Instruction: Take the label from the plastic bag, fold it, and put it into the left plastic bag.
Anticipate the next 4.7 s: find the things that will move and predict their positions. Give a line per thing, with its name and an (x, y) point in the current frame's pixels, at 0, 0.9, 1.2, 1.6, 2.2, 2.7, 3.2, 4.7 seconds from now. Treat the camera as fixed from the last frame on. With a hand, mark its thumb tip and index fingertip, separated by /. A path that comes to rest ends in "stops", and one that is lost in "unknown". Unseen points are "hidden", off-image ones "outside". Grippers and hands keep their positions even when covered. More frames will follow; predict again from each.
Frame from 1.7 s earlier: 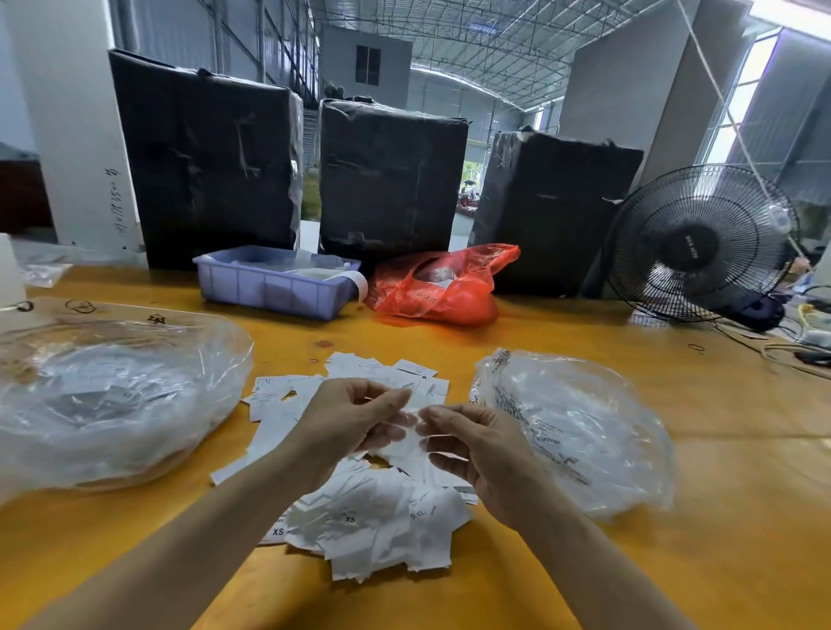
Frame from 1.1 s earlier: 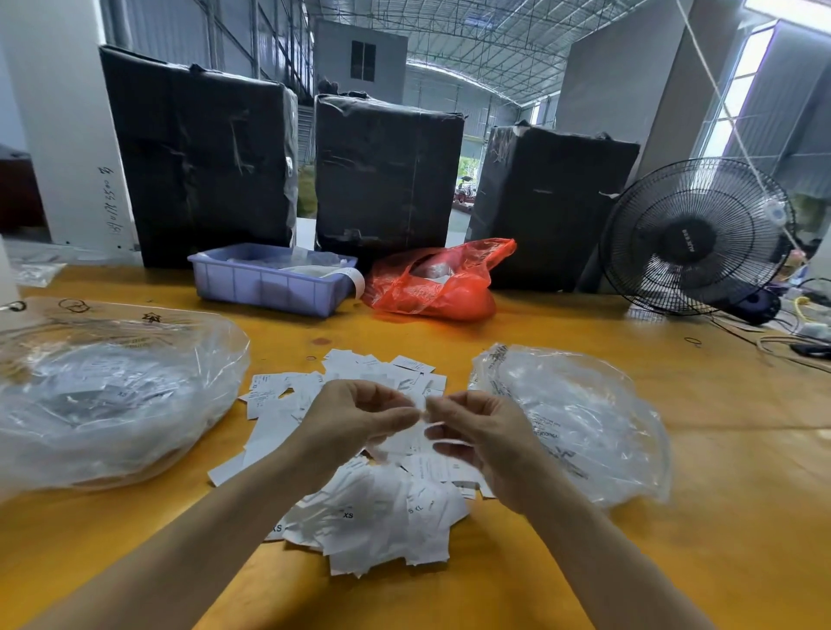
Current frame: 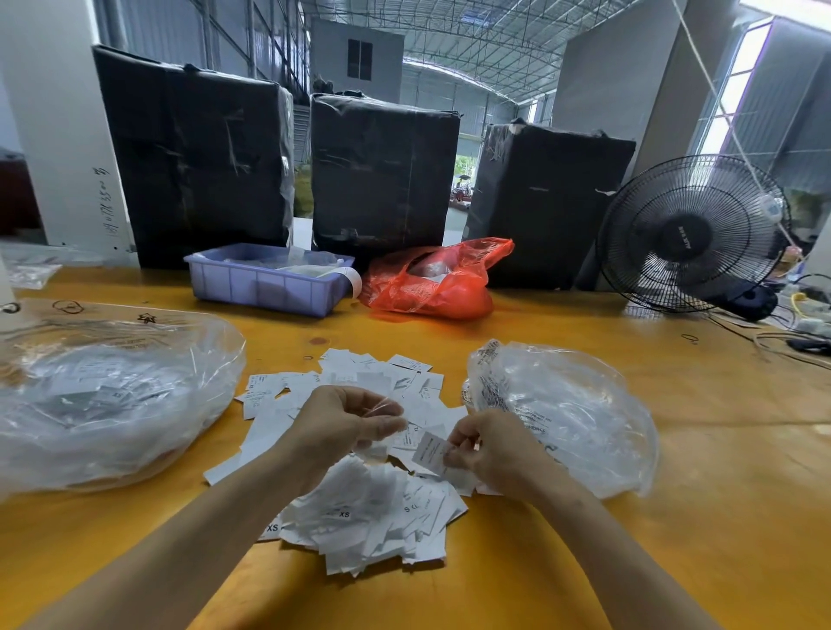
white printed label: (432, 453) (443, 386) (438, 392) (423, 414) (387, 447) (392, 449) (389, 449) hidden
small clear plastic sleeve: (386, 412) (396, 435) (397, 435) (393, 430) (387, 447) (392, 449) (389, 449) hidden
left hand: (406, 428)/(402, 415) (417, 434)/(412, 414) (418, 435)/(414, 416) (401, 414)/(401, 405) (409, 416)/(405, 408) (405, 400)/(398, 403) (401, 395)/(397, 407) (148, 354)/(109, 334)
right hand: (441, 451)/(441, 448) (439, 389)/(447, 380) (435, 394)/(440, 388) (418, 419)/(425, 411) (407, 414)/(401, 396) (403, 426)/(390, 390) (395, 429)/(388, 399) (577, 416)/(571, 424)

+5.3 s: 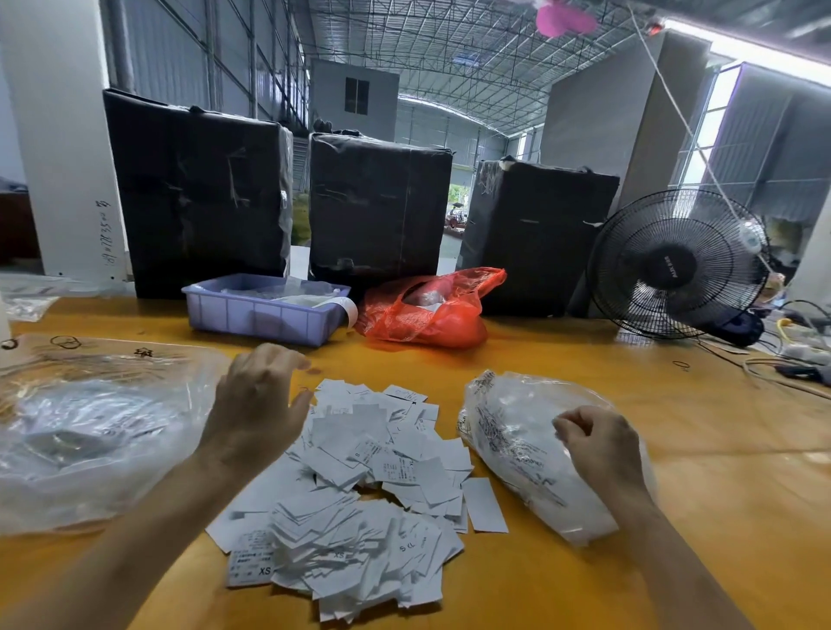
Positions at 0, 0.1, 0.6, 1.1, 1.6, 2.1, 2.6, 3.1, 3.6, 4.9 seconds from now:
white printed label: hidden hidden hidden hidden hidden (436, 446) (427, 440) (426, 460) (432, 417) (414, 429)
left hand: (306, 396)/(303, 365) (333, 408)/(331, 377) (437, 440)/(425, 429) (378, 452)/(362, 447) (373, 442)/(375, 445) (395, 465)/(381, 448) (397, 459)/(391, 438) (401, 458)/(394, 441) (398, 460)/(392, 439) (395, 456)/(389, 436)
right hand: (558, 423)/(554, 430) (562, 413)/(555, 418) (403, 445)/(412, 458) (409, 483)/(431, 472) (412, 489)/(447, 503) (442, 435)/(432, 421) (431, 442)/(430, 413) (428, 440)/(423, 448) (444, 418)/(453, 418) (426, 434)/(434, 437)

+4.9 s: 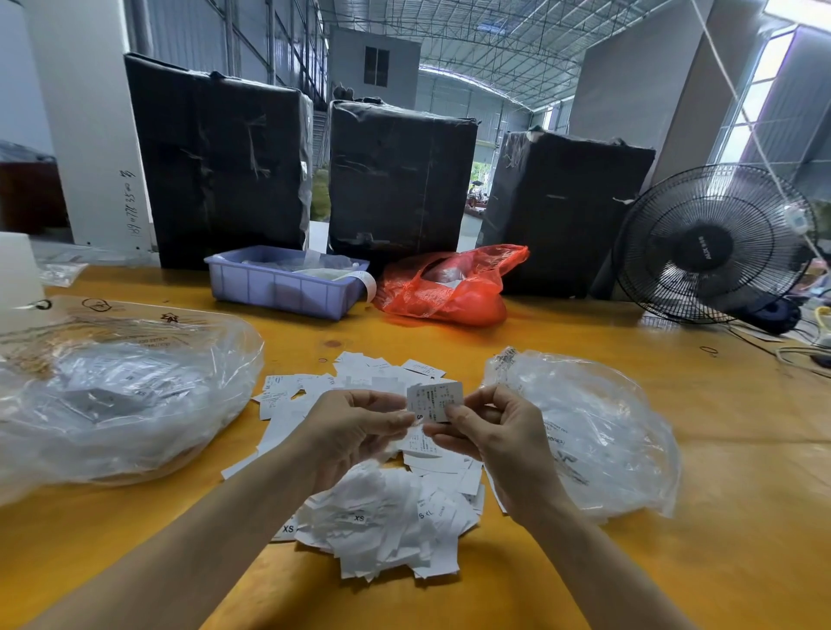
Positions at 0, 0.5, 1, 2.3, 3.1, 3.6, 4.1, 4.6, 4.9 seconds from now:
white printed label: (435, 401) (426, 423) (429, 427) (418, 439) (415, 423) hidden hidden hidden hidden
small clear plastic sleeve: hidden hidden hidden hidden hidden hidden (463, 404) (404, 423) hidden
left hand: (416, 427)/(409, 408) (412, 421)/(402, 410) (415, 425)/(407, 413) (421, 406)/(425, 420) (407, 404)/(404, 416) (117, 312)/(106, 319) (338, 306)/(308, 301) (402, 427)/(397, 420) (386, 415)/(381, 400)
right hand: (447, 407)/(455, 409) (434, 438)/(434, 422) (430, 431)/(436, 434) (434, 417)/(423, 398) (492, 389)/(495, 377) (572, 416)/(574, 437) (475, 391)/(471, 402) (476, 408)/(472, 424) (421, 449)/(431, 415)

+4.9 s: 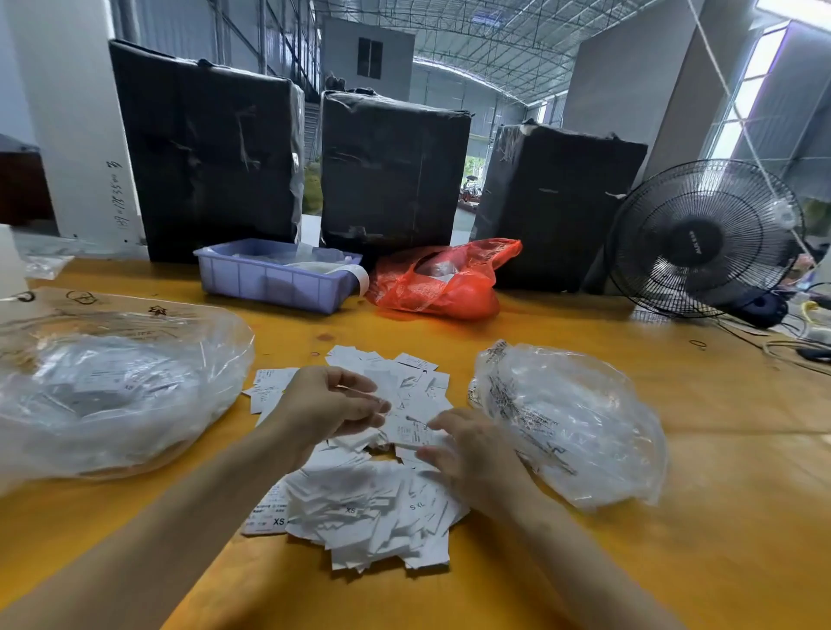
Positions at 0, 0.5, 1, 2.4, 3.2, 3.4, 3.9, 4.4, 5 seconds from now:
left hand: (377, 407)/(373, 393) (375, 401)/(373, 395) (384, 411)/(382, 404) (400, 415)/(400, 412) (414, 421)/(412, 416) stops
right hand: (412, 442)/(423, 408) (406, 435)/(406, 429) (403, 464)/(408, 431) (439, 405)/(436, 398) (425, 398)/(440, 362) (421, 400)/(435, 372) (421, 396)/(440, 376) stops

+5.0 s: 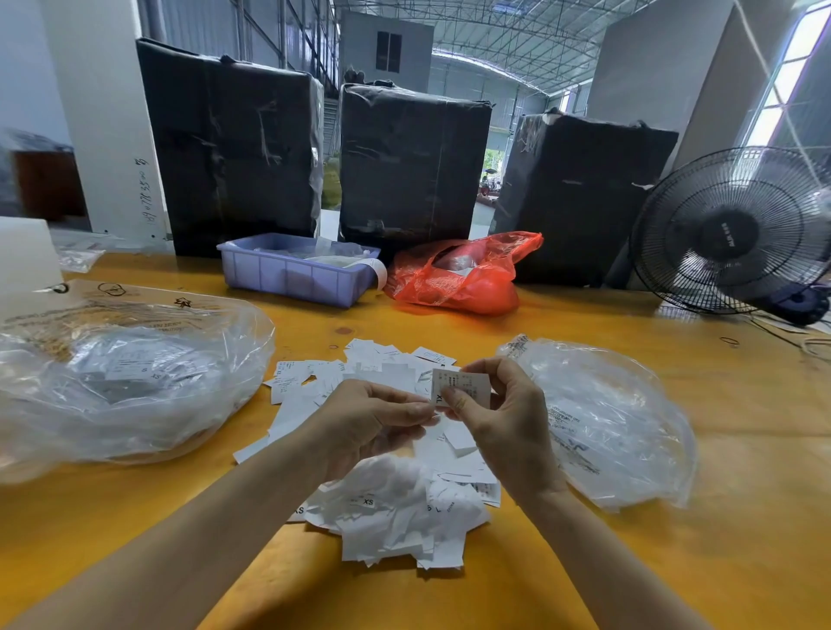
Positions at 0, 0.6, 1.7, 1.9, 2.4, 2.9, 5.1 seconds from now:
white printed label: (460, 388) (460, 387) (457, 393) (447, 399) (420, 425) (403, 421) hidden
left hand: (432, 418)/(434, 413) (432, 418)/(435, 415) (430, 414)/(434, 411) (424, 406)/(425, 405) (428, 403)/(430, 408) (420, 375)/(424, 386) unknown
right hand: (442, 390)/(460, 374) (440, 388)/(459, 374) (438, 394)/(453, 379) (426, 404)/(444, 390) (434, 408)/(439, 390) (409, 419)/(404, 379) unknown

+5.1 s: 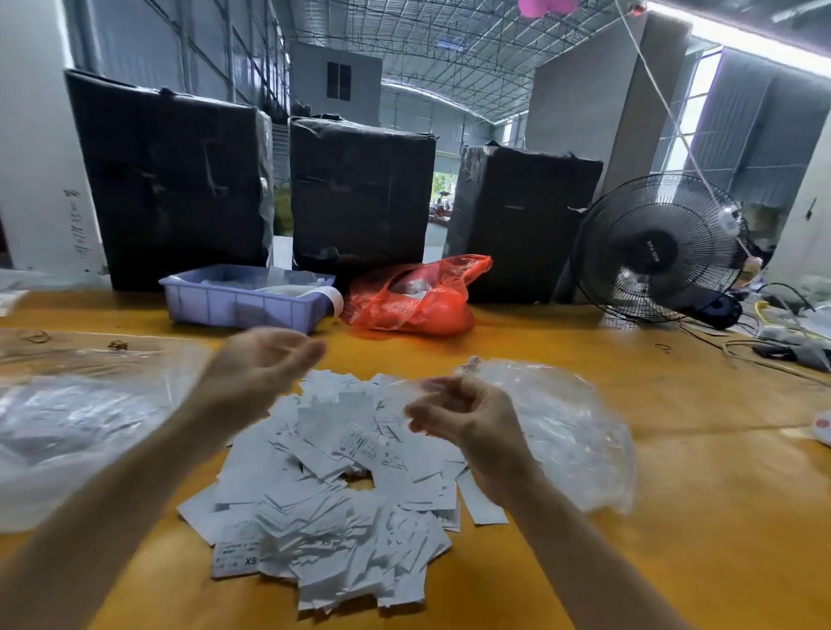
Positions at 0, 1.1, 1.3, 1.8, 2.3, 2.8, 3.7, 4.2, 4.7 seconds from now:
white printed label: hidden hidden hidden hidden (407, 422) (396, 451) (404, 414) (393, 437) (379, 437)

